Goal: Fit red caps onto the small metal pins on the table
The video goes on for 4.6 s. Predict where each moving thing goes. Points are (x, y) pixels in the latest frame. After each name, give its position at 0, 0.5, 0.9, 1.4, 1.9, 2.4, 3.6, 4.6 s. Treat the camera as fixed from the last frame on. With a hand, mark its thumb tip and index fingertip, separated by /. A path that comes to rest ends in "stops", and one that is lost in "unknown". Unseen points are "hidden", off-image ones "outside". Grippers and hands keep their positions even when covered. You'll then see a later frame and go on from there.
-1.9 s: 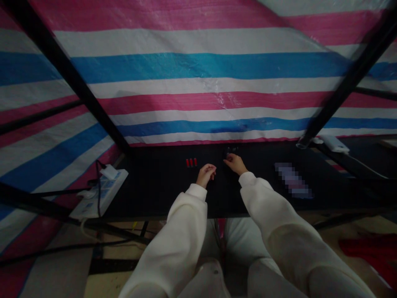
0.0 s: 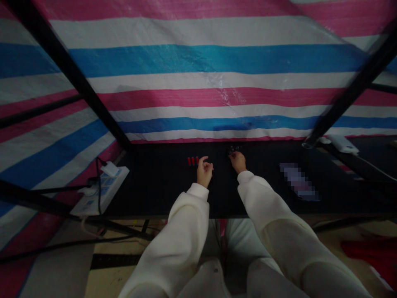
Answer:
red cap: (197, 160) (197, 160) (197, 160) (205, 164) hidden hidden (215, 166) (216, 166)
right hand: (231, 156)/(232, 156) (231, 156)/(232, 156) (231, 157)/(233, 156) (225, 163)/(225, 165) (224, 165)/(224, 167) (224, 164)/(224, 167) (226, 165)/(224, 164) (221, 168)/(221, 167)

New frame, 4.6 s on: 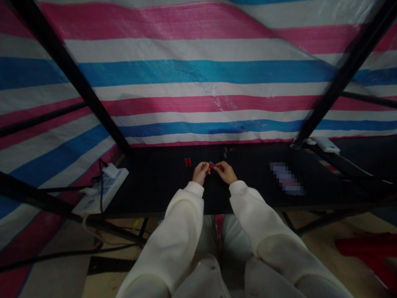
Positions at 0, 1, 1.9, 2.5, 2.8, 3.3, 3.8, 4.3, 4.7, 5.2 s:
red cap: (211, 166) (209, 168) (217, 161) (222, 157) stops
red cap: (190, 161) (190, 161) (190, 161) (190, 161) (190, 161) (197, 157) (213, 167) stops
small metal pin: (213, 164) (225, 156) (225, 156) (226, 155) (226, 155) (226, 155) (226, 155) hidden hidden hidden
left hand: (209, 164)/(209, 165) (209, 164)/(210, 166) (211, 165)/(211, 166) (203, 161)/(199, 158) (198, 162)/(188, 156) (202, 161)/(200, 160) (208, 161)/(209, 168) (212, 165)/(210, 162) (209, 163)/(210, 166) (211, 164)/(211, 165)
right hand: (216, 168)/(215, 167) (224, 162)/(225, 162) (227, 162)/(226, 159) (226, 163)/(228, 162) (217, 164)/(217, 165) (215, 168)/(215, 170) (218, 164)/(218, 169) (219, 164)/(219, 164) stops

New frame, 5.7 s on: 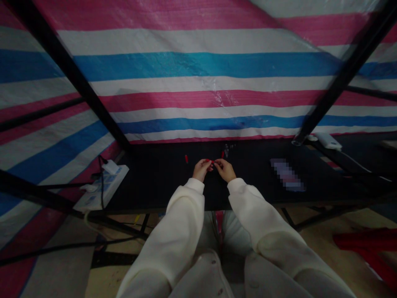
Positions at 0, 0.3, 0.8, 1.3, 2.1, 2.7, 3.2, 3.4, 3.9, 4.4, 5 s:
red cap: (210, 162) (206, 161) (210, 162) (221, 156) stops
red cap: (187, 159) (187, 159) (187, 159) (187, 159) (187, 159) (190, 158) (201, 156) (206, 158) (210, 160) (204, 157) (199, 157)
small metal pin: (213, 162) (220, 159) (226, 155) (227, 155) (227, 154) hidden hidden hidden hidden hidden hidden
left hand: (211, 161)/(210, 162) (210, 161)/(208, 161) (214, 162)/(211, 162) (222, 159)/(222, 158) (211, 158)/(202, 149) (193, 156)/(190, 156) (202, 156)/(203, 156) (206, 158)/(207, 157) (209, 160)/(209, 160) (204, 157)/(204, 158) (201, 157)/(201, 158)
right hand: (216, 164)/(215, 162) (224, 163)/(224, 161) (227, 159)/(228, 159) (228, 159)/(228, 159) (227, 158)/(231, 157) (223, 156)/(224, 158) (210, 156)/(210, 160) (213, 157)/(212, 162) (215, 157)/(213, 163) (211, 160)/(209, 159) (214, 165)/(214, 164)

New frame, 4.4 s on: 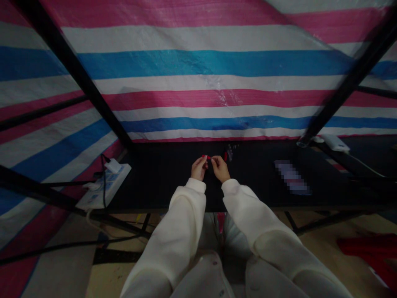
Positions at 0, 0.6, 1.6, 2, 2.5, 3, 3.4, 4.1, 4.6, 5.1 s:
red cap: (207, 157) (202, 157) (225, 158) (226, 158) (225, 158) (223, 159) (223, 159) (223, 163) (197, 156) (188, 157)
small metal pin: (210, 158) (212, 163) (231, 159) (231, 159) hidden hidden hidden hidden hidden hidden
left hand: (206, 158)/(206, 158) (204, 157)/(203, 158) (228, 165)/(225, 157) (225, 164)/(225, 161) (224, 161)/(224, 158) (221, 160)/(221, 158) (219, 160)/(220, 159) (224, 163)/(224, 161) (202, 159)/(200, 159) (190, 162)/(188, 162)
right hand: (214, 160)/(212, 159) (217, 166)/(217, 165) (232, 163)/(233, 163) (233, 164)/(233, 163) (230, 163)/(230, 164) (228, 164)/(228, 164) (227, 164)/(227, 165) (226, 165)/(225, 164) (228, 160)/(227, 160) (237, 158)/(238, 156)

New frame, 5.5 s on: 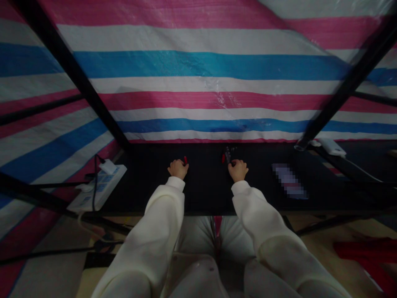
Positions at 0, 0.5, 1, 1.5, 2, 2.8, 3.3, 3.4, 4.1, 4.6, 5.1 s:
red cap: (223, 159) (223, 159) (223, 159) (223, 163) (222, 159) (224, 160) (223, 160) (224, 160) (221, 160) (220, 161) (191, 158)
left hand: (188, 165)/(184, 165) (217, 166)/(216, 160) (221, 166)/(223, 159) (220, 166)/(222, 166) (219, 163)/(221, 161) (219, 163)/(222, 156) (220, 164)/(223, 154) (220, 164)/(223, 153) (221, 165)/(228, 158) (218, 158)/(219, 157) (191, 155)/(190, 154)
right hand: (232, 164)/(233, 162) (229, 163)/(230, 162) (229, 163)/(230, 162) (229, 162)/(230, 162) (229, 163)/(230, 163) (225, 164)/(226, 164) (223, 163)/(224, 164) stops

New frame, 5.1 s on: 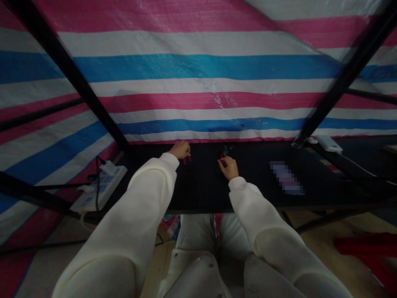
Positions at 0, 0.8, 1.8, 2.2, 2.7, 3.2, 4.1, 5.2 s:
red cap: (222, 155) (222, 155) (222, 155) (222, 155) (218, 157) (214, 159) (208, 160) (210, 159)
small metal pin: hidden hidden hidden hidden (225, 154) (225, 154) (215, 158) (215, 161)
left hand: (190, 155)/(188, 154) (188, 157)/(189, 156) (190, 158)/(191, 154) (213, 160)/(217, 151) (221, 159)/(222, 155) (213, 160)/(212, 159) (206, 162)/(204, 162) (209, 162)/(207, 157)

